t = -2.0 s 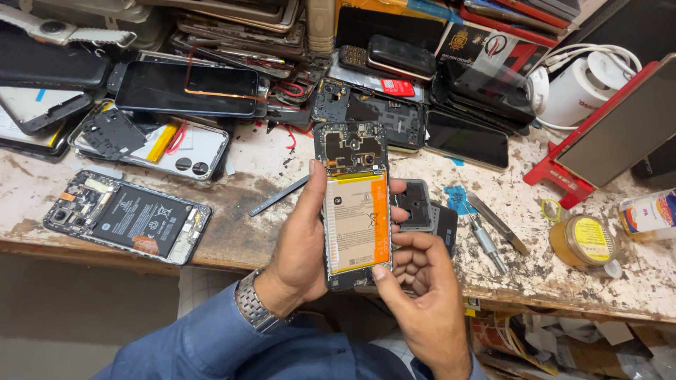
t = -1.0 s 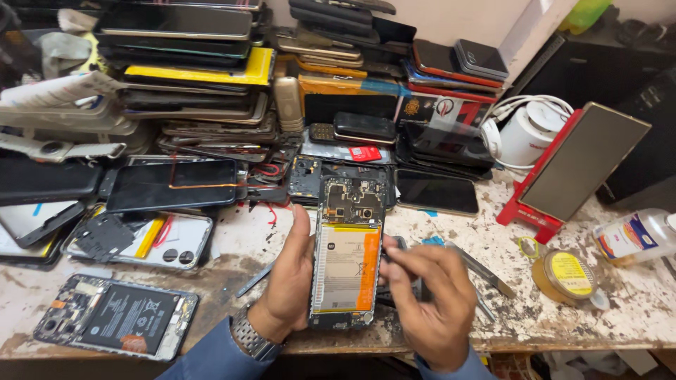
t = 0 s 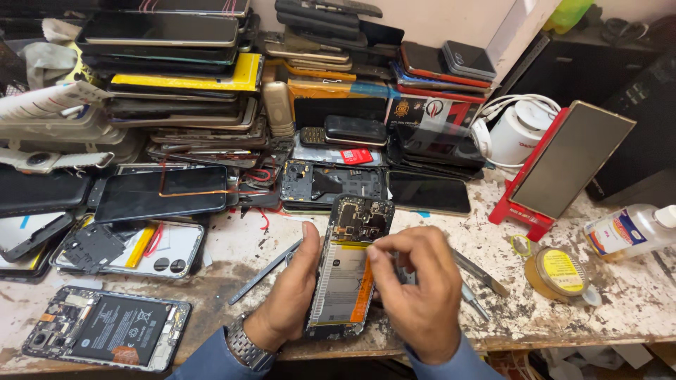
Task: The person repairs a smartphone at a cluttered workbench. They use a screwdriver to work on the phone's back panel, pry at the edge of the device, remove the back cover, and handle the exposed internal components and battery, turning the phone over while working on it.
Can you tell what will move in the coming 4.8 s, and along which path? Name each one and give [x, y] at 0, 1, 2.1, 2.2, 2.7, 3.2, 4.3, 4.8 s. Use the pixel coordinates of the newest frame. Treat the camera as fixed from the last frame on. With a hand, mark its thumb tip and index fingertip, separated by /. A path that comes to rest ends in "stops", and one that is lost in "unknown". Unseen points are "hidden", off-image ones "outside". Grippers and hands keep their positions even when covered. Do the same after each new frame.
left hand: [307, 226]/[372, 242] [320, 235]/[374, 253] [310, 226]/[366, 237] [311, 227]/[368, 239] [323, 239]/[360, 248] [326, 243]/[351, 255] [326, 239]/[378, 252] [317, 224]/[375, 234]
right hand: [373, 249]/[382, 243] [355, 253]/[364, 248] [348, 260]/[353, 245] [348, 263]/[352, 246] [351, 278]/[346, 255] [348, 279]/[349, 256] [350, 301]/[354, 289] [350, 302]/[358, 286]

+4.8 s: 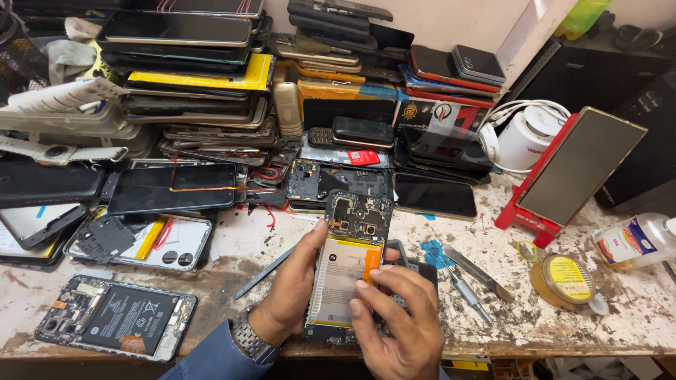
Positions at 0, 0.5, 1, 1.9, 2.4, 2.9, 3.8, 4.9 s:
opened phone with white and orange battery: [348, 269] [345, 263] [342, 258] [341, 257] [350, 248] [393, 277] [449, 270] [371, 269]
left hand: [322, 223]/[380, 235] [310, 214]/[377, 223] [306, 211]/[375, 216] [306, 211]/[371, 216] [317, 231]/[368, 222] [390, 321]/[394, 243] [265, 304]/[269, 286] [305, 347]/[282, 351]
right hand: [353, 301]/[361, 285] [380, 301]/[388, 283] [391, 305]/[399, 290] [381, 307]/[386, 289] [347, 308]/[387, 254] [385, 314]/[423, 262] [447, 314]/[499, 264] [398, 289]/[414, 239]

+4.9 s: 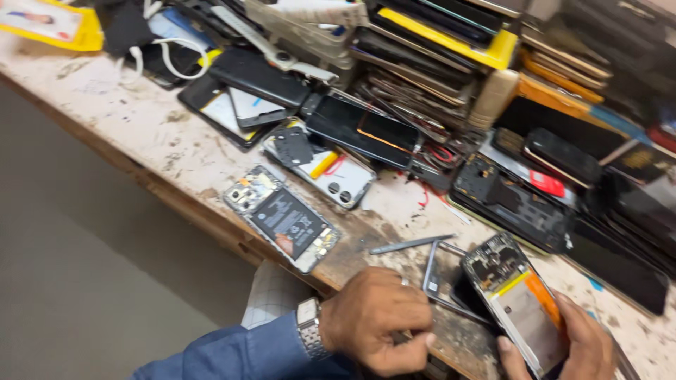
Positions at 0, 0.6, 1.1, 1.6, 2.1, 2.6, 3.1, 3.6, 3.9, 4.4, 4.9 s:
opened phone with white and orange battery: [518, 306] [510, 298] [510, 294] [516, 294] [510, 308] stops
left hand: [424, 340]/[402, 330] [433, 344]/[406, 334] [436, 344]/[415, 334] [434, 345]/[413, 331] [419, 352]/[395, 340] [414, 346]/[408, 339] [414, 345]/[406, 340] [417, 346]/[408, 338] [415, 345]/[407, 339] stops
right hand: [510, 335]/[564, 300] [503, 331]/[558, 293] [503, 325]/[542, 278] [538, 263]/[523, 271] [636, 362]/[646, 347] outside outside/[643, 376] outside/[643, 376] stops

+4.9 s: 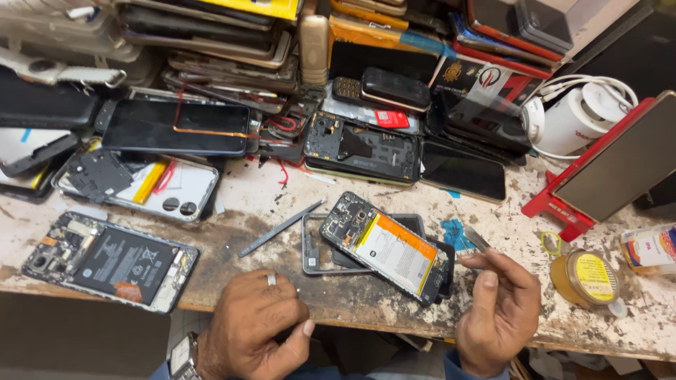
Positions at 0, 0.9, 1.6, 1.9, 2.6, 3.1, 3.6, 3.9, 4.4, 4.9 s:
left hand: [305, 327]/[292, 325] [303, 318]/[290, 316] [300, 315]/[291, 312] [300, 313]/[290, 312] [303, 321]/[292, 319] [305, 316]/[294, 315] [304, 319]/[294, 319] [311, 330]/[294, 326] [317, 328]/[297, 328] [318, 321]/[300, 321]
right hand: [489, 274]/[497, 255] [474, 274]/[489, 258] [471, 277]/[485, 265] [474, 278]/[487, 267] [365, 374]/[369, 366] [376, 362]/[381, 352] outside/[369, 379] outside outside [420, 372]/[422, 353]

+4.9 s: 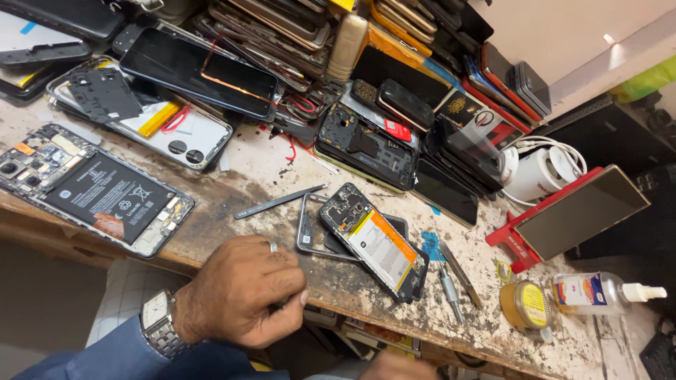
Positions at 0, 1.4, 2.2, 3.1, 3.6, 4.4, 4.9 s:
left hand: [300, 298]/[283, 294] [295, 303]/[283, 299] [295, 302]/[282, 300] [295, 302]/[280, 302] [294, 302]/[281, 301] [287, 309]/[276, 307] [286, 377]/[272, 364]
right hand: [374, 370]/[378, 352] [495, 306]/[487, 261] [473, 291]/[471, 257] [464, 287]/[460, 253] [444, 284]/[450, 252] [433, 283]/[443, 252] [438, 284]/[449, 251]

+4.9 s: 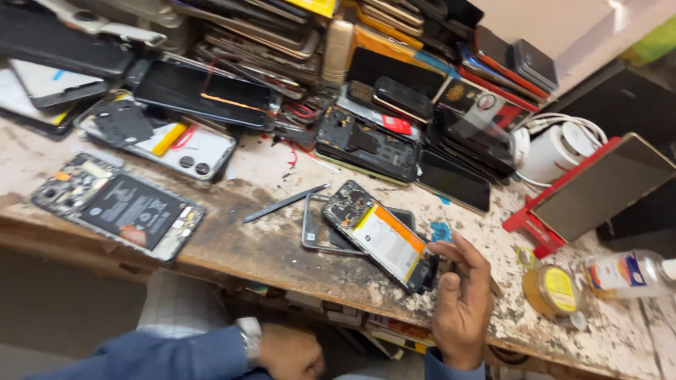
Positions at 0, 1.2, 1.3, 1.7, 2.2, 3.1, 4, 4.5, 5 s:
opened phone with black battery: [119, 207] [119, 207] [124, 205] [132, 195] stops
left hand: [315, 377]/[301, 365] [112, 242]/[68, 233] [117, 238]/[80, 230] [131, 225]/[91, 224] [135, 237]/[97, 219] [221, 258]/[189, 226] [304, 248]/[293, 193] stops
right hand: [449, 272]/[459, 238] [453, 264]/[454, 225] [450, 268]/[453, 228] [452, 267]/[451, 227] [455, 259]/[447, 222] [448, 234]/[434, 209] [436, 269]/[441, 230] [438, 276]/[445, 235] [443, 270]/[452, 235]

